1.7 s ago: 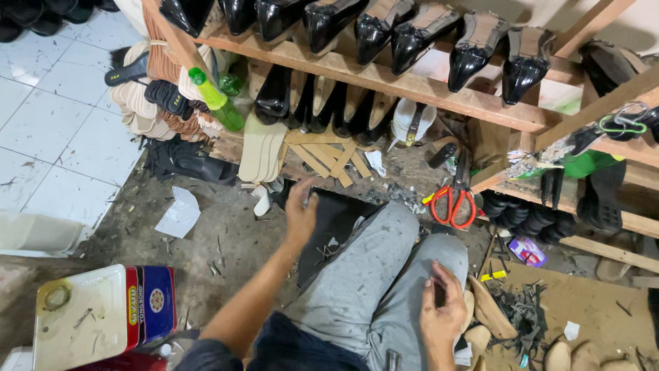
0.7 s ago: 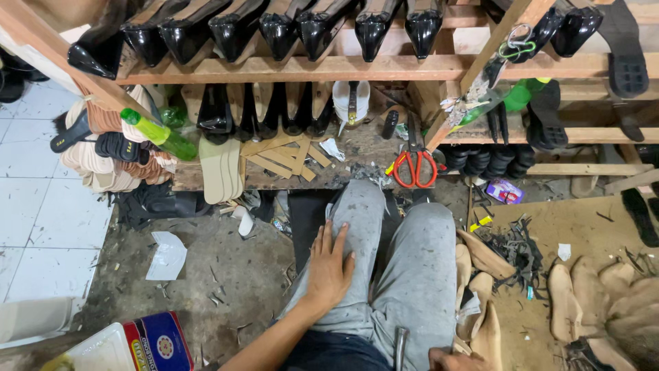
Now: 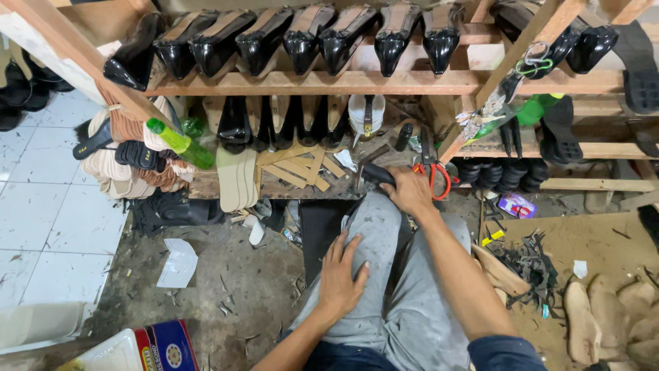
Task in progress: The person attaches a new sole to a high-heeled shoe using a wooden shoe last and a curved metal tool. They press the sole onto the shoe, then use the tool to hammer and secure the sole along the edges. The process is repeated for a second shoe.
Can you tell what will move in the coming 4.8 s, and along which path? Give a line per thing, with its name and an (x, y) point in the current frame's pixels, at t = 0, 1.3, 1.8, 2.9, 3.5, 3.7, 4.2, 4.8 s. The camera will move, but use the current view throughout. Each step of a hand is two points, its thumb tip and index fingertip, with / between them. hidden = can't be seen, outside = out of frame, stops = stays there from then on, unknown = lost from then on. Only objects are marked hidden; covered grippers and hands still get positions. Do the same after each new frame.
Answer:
glossy black shoe on a wooden last: (591, 43) (591, 43) (591, 43) (591, 43) (618, 37) outside (486, 225) (353, 206)
left hand: (366, 265)/(358, 235) (367, 232)/(367, 211) (378, 249)/(380, 216) (335, 207)/(331, 184) (378, 251)/(368, 219) (378, 250)/(368, 220) (410, 206)/(420, 190) (355, 202)/(340, 183)
right hand: (380, 185)/(385, 169) (427, 274)/(449, 240) (424, 267)/(444, 231) (468, 224)/(497, 196) (587, 38)/(623, 4) (656, 58)/outside (484, 287)/(518, 266) (591, 146)/(617, 122)

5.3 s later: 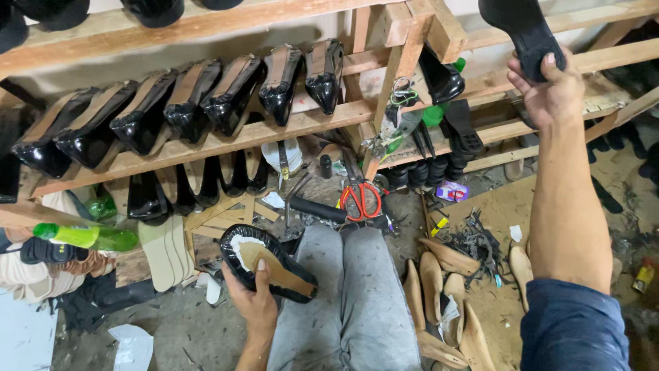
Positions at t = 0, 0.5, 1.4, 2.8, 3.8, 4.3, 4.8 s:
glossy black shoe on a wooden last: (268, 264) (271, 260) (273, 261) (277, 264) (294, 260) (288, 259) (297, 262)
black rubber sole: (523, 29) (510, 40) (490, 63) (483, 69) hidden hidden hidden
black rubber sole: hidden hidden hidden outside (442, 276) (399, 287) (385, 286)
left hand: (261, 261)/(247, 252) (266, 257)/(249, 247) (270, 258)/(251, 248) (276, 264)/(250, 249) (296, 261)/(271, 240) (291, 261)/(270, 239) (301, 271)/(280, 241)
right hand: (548, 43)/(543, 31) (521, 77)/(515, 53) (492, 94)/(520, 59) outside (434, 301)/(507, 281) (403, 316)/(454, 293) (385, 311)/(403, 283)

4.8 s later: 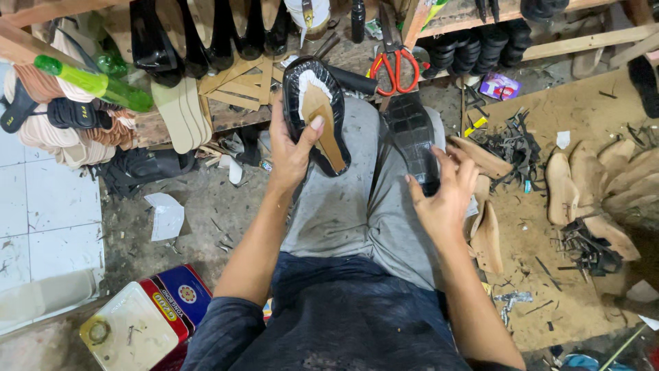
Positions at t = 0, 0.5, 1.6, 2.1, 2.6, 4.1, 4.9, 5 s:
glossy black shoe on a wooden last: (317, 115) (326, 136) (308, 144) (319, 144) (320, 147) (286, 156) (298, 131) (299, 131)
black rubber sole: (415, 142) (435, 118) (328, 161) (328, 162) (329, 163) (291, 160) (304, 132) (305, 132)
left hand: (321, 120)/(299, 87) (329, 128)/(311, 94) (318, 142)/(308, 94) (320, 136)/(312, 99) (320, 136)/(315, 103) (256, 115)/(264, 96) (207, 90)/(267, 80) (211, 90)/(269, 79)
right hand: (408, 180)/(435, 148) (432, 150)/(438, 123) (346, 158)/(343, 153) (346, 160)/(344, 155) (347, 162)/(343, 160) (308, 166)/(323, 183) (312, 124)/(314, 141) (312, 123)/(314, 141)

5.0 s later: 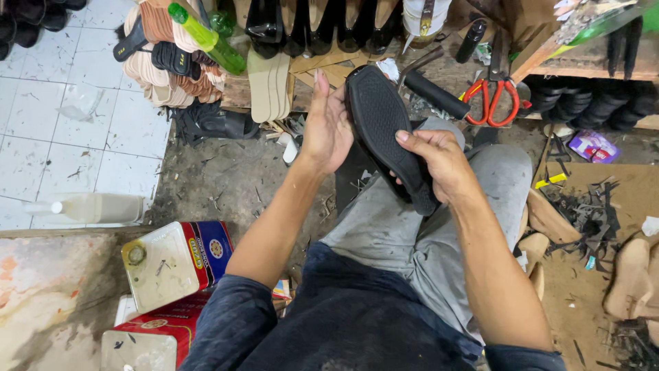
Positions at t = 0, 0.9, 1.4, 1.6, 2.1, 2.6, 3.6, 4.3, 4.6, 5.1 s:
glossy black shoe on a wooden last: (385, 137) (383, 161) (462, 206) (445, 233) (451, 224) (447, 215) (450, 211) (521, 175) (522, 178) (472, 166)
black rubber sole: (390, 140) (385, 169) (467, 230) (451, 259) (451, 241) (449, 229) (451, 222) (515, 211) (514, 208) (466, 190)
left hand: (317, 75)/(372, 79) (372, 157)/(345, 113) (412, 237)/(395, 203) (415, 266)/(412, 255) (452, 217)/(450, 202) (449, 205)/(446, 193) (464, 202)/(462, 160) (526, 229)/(544, 174) (532, 234)/(574, 176) (468, 207)/(488, 157)
right hand: (401, 133)/(396, 151) (414, 200)/(407, 184) (498, 238)/(528, 222) (470, 255)/(508, 229) (473, 230)/(488, 214) (472, 216)/(483, 208) (471, 209)/(482, 178) (511, 226)/(572, 211) (521, 220)/(555, 208) (467, 200)/(496, 185)

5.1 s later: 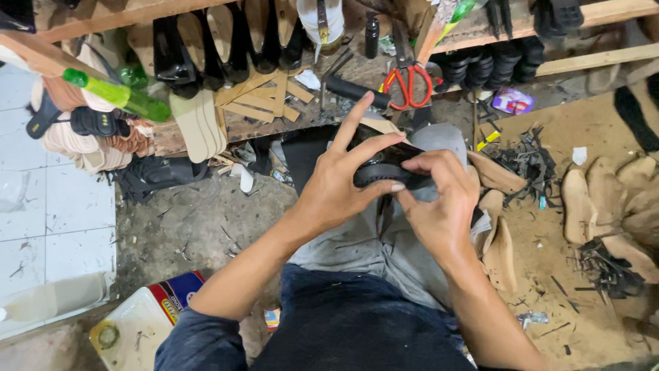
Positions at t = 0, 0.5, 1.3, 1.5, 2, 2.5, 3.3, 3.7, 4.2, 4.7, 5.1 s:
glossy black shoe on a wooden last: (387, 153) (375, 158) (385, 153) (386, 152) (386, 161) (393, 164) (391, 162) (393, 165) (391, 167) (407, 137) (388, 161)
black rubber sole: (389, 175) (375, 173) (386, 166) (387, 167) (388, 172) (395, 176) (390, 177) (391, 180) (389, 181) (402, 151) (384, 179)
left hand: (396, 190)/(395, 141) (374, 178)/(368, 147) (372, 168)/(358, 146) (373, 163)/(357, 142) (402, 172)/(396, 150) (417, 177)/(416, 152) (431, 180)/(438, 158) (436, 185)/(440, 159) (434, 193)/(438, 160) (401, 157)/(393, 111) (387, 190)/(389, 144)
right hand: (396, 183)/(412, 163) (375, 183)/(401, 152) (386, 167)/(395, 155) (392, 172)/(407, 144) (412, 181)/(427, 161) (435, 180)/(449, 167) (438, 180)/(452, 158) (439, 189)/(447, 165) (446, 186)/(445, 169) (407, 167)/(458, 101) (398, 190)/(403, 176)

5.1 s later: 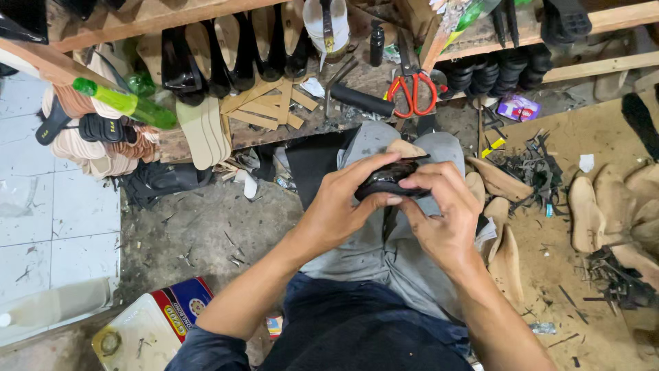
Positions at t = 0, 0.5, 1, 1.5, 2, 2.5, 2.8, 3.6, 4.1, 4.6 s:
glossy black shoe on a wooden last: (393, 171) (409, 179) (406, 181) (398, 175) (390, 172) (388, 169) (393, 170) stops
black rubber sole: (389, 189) (401, 198) (402, 198) (394, 193) (389, 190) (393, 186) (399, 187) (400, 184) (394, 188) (392, 192)
left hand: (393, 201)/(395, 155) (408, 204)/(407, 175) (400, 209)/(401, 174) (382, 204)/(374, 167) (368, 189)/(362, 162) (385, 198)/(381, 180) (398, 197)/(390, 183) (399, 194)/(389, 181) (397, 190)/(389, 178) (382, 199)/(376, 188)
right hand: (403, 200)/(409, 186) (407, 200)/(424, 187) (408, 204)/(418, 196) (392, 199)/(404, 186) (385, 201)/(398, 174) (419, 196)/(429, 170) (432, 197)/(442, 177) (419, 194)/(421, 174) (410, 186)/(420, 174) (399, 196)/(406, 185)

